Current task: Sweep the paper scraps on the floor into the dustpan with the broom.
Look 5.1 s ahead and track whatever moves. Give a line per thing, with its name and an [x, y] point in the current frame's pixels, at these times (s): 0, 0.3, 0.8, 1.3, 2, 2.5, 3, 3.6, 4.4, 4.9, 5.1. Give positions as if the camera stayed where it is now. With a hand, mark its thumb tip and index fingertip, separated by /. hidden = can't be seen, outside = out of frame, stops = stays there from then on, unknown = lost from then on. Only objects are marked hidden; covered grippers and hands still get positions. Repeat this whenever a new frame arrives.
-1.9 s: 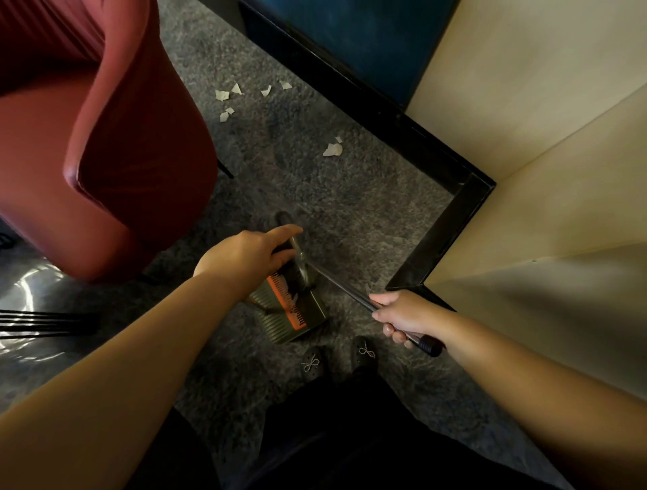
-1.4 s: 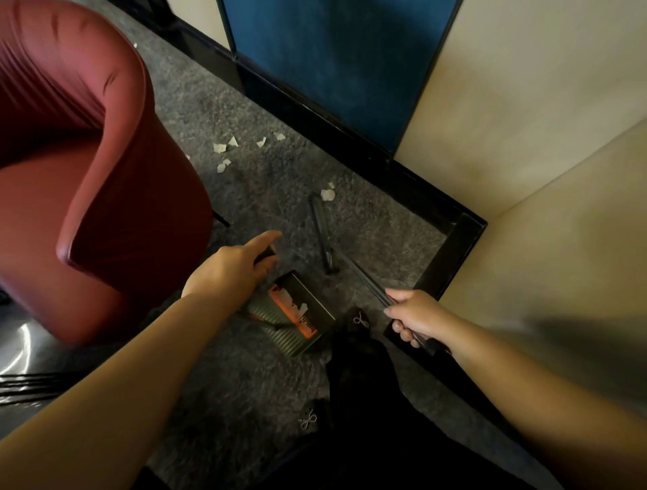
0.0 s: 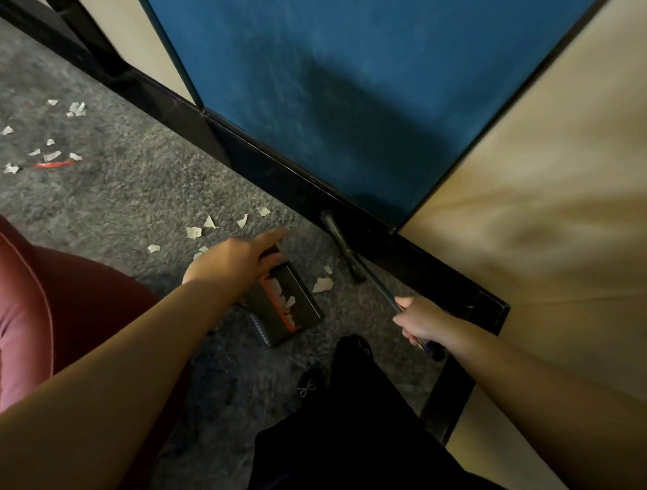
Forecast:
long-handled broom: [364, 270] [346, 277] [324, 292] [329, 242] [266, 154] [243, 128] [212, 140] [205, 143] [165, 131] [135, 127] [131, 137]
green dustpan with orange comb: [281, 305] [286, 291] [289, 292] [275, 283] [179, 201] [172, 157] [158, 128] [166, 151] [133, 186] [105, 169] [99, 164]
bunch of white paper scraps: [284, 298] [289, 286] [282, 281] [275, 276] [179, 196] [173, 153] [158, 124] [164, 142] [126, 182] [96, 167] [90, 162]
left hand: [279, 253]/[283, 225] [284, 240]/[287, 215] [285, 243]/[289, 215] [232, 228]/[224, 199] [144, 162]/[134, 136] [134, 115]/[124, 98] [128, 87]/[122, 84] [132, 123]/[119, 107] [73, 166]/[47, 163] [45, 156]/[20, 152] [42, 148]/[18, 145]
right hand: [397, 316]/[396, 295] [373, 316]/[370, 296] [369, 329]/[362, 308] [375, 277]/[369, 256] [306, 175]/[306, 162] [279, 134]/[275, 129] [249, 134]/[243, 143] [245, 135]/[238, 140] [200, 118]/[195, 125] [163, 105]/[162, 119] [161, 112]/[162, 129]

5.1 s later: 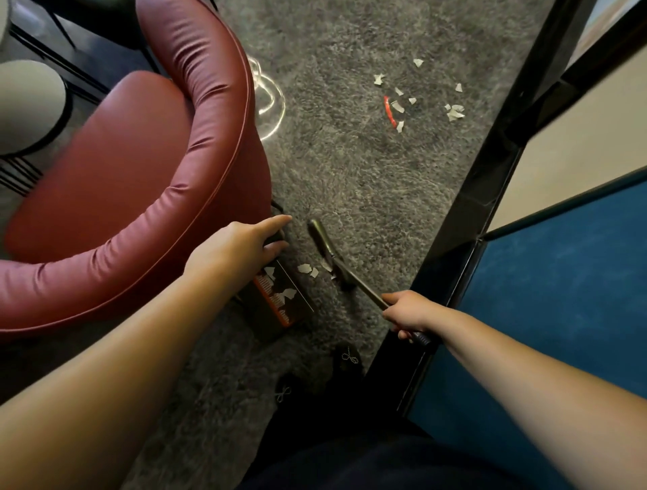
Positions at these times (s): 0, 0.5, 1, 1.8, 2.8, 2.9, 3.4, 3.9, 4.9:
long-handled broom: [354, 277] [318, 318] [327, 310] [288, 316] [341, 268] [351, 243] [364, 168] [337, 145] [334, 219]
green dustpan with orange comb: [273, 302] [267, 314] [258, 333] [231, 343] [263, 300] [277, 271] [304, 202] [302, 171] [279, 239]
bunch of white paper scraps: [276, 290] [272, 306] [268, 321] [246, 340] [268, 292] [281, 262] [305, 195] [304, 164] [282, 229]
left hand: [282, 241]/[287, 211] [279, 252]/[283, 222] [248, 276]/[254, 241] [230, 283]/[238, 249] [250, 248]/[254, 211] [261, 227]/[264, 192] [290, 149]/[290, 116] [291, 127]/[289, 102] [270, 191]/[268, 162]
right hand: [388, 313]/[374, 306] [358, 352]/[348, 336] [368, 354]/[359, 330] [322, 344]/[317, 327] [378, 300]/[378, 278] [387, 275]/[383, 257] [396, 184]/[386, 183] [369, 167]/[361, 160] [364, 245]/[361, 236]

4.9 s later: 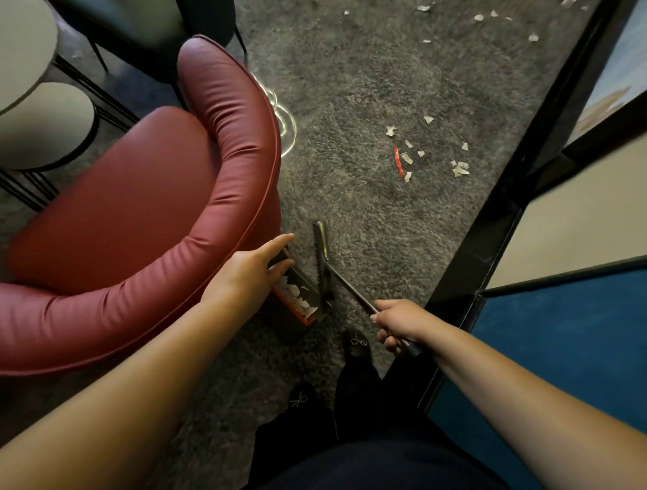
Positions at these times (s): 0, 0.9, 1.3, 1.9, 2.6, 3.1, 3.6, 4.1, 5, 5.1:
long-handled broom: [346, 284] [257, 432] outside outside outside outside outside outside outside outside
green dustpan with orange comb: [293, 306] outside outside outside outside outside hidden hidden outside outside
bunch of white paper scraps: [296, 297] outside outside outside outside outside hidden hidden outside outside
left hand: [289, 259]/[290, 230] outside outside outside unknown
right hand: [374, 316]/[371, 303] [302, 438]/[290, 413] outside outside outside outside outside outside outside outside

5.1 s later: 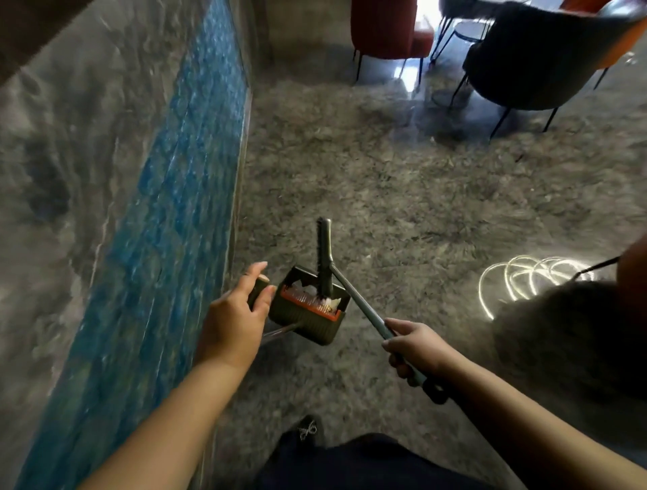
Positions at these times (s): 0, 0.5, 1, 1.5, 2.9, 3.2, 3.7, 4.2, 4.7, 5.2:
long-handled broom: [354, 293] [347, 136] [315, 65] [294, 15] outside outside outside outside outside outside
green dustpan with orange comb: [310, 306] [317, 145] [296, 65] [274, 14] outside outside outside outside outside outside
bunch of white paper scraps: [311, 297] [318, 139] [299, 62] [275, 11] outside outside outside outside outside outside
left hand: [271, 279]/[266, 253] [296, 121]/[290, 109] [275, 44]/[272, 36] outside outside outside outside outside outside outside
right hand: [383, 336]/[373, 309] [365, 165]/[358, 156] [328, 81]/[322, 73] [305, 30]/[301, 24] outside outside outside outside outside outside

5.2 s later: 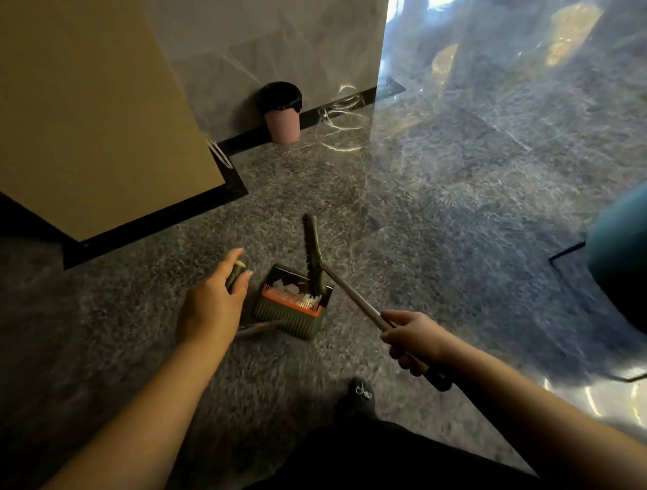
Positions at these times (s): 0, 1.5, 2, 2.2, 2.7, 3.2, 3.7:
long-handled broom: [347, 289] outside outside outside outside outside outside
green dustpan with orange comb: [292, 303] [312, 10] outside outside outside outside outside
bunch of white paper scraps: [294, 295] [312, 7] outside outside outside outside outside
left hand: [248, 264]/[239, 240] outside outside outside outside outside outside
right hand: [386, 328]/[375, 306] outside outside outside outside outside outside

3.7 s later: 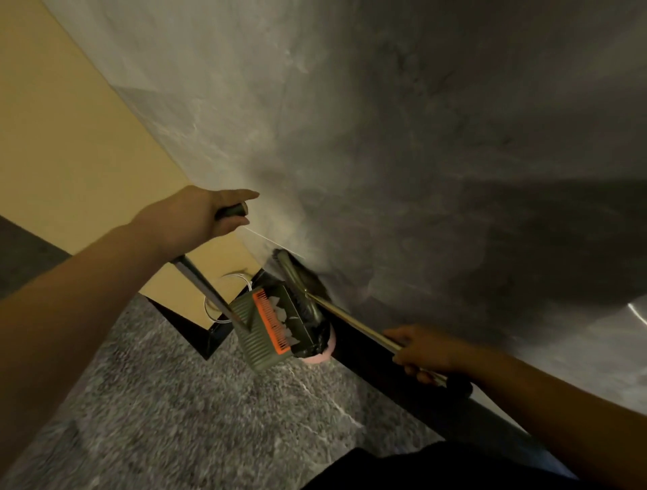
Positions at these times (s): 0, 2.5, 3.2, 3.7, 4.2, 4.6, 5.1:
long-handled broom: [346, 317] [363, 333] [364, 333] [367, 335] [367, 336] [363, 333] [337, 341]
green dustpan with orange comb: [269, 323] [290, 304] [288, 308] [292, 312] [291, 313] [290, 311] [249, 359]
bunch of white paper scraps: [282, 319] [308, 319] hidden hidden hidden hidden hidden
left hand: [241, 220]/[256, 188] [340, 256]/[359, 240] [352, 270]/[364, 256] [373, 277]/[393, 264] [362, 276]/[382, 261] [345, 265]/[361, 245] [245, 260]/[257, 220]
right hand: [396, 356]/[376, 337] [400, 371]/[388, 349] [403, 372]/[385, 349] [403, 372]/[386, 349] [403, 373]/[389, 350] [399, 373]/[383, 352] [385, 382]/[360, 361]

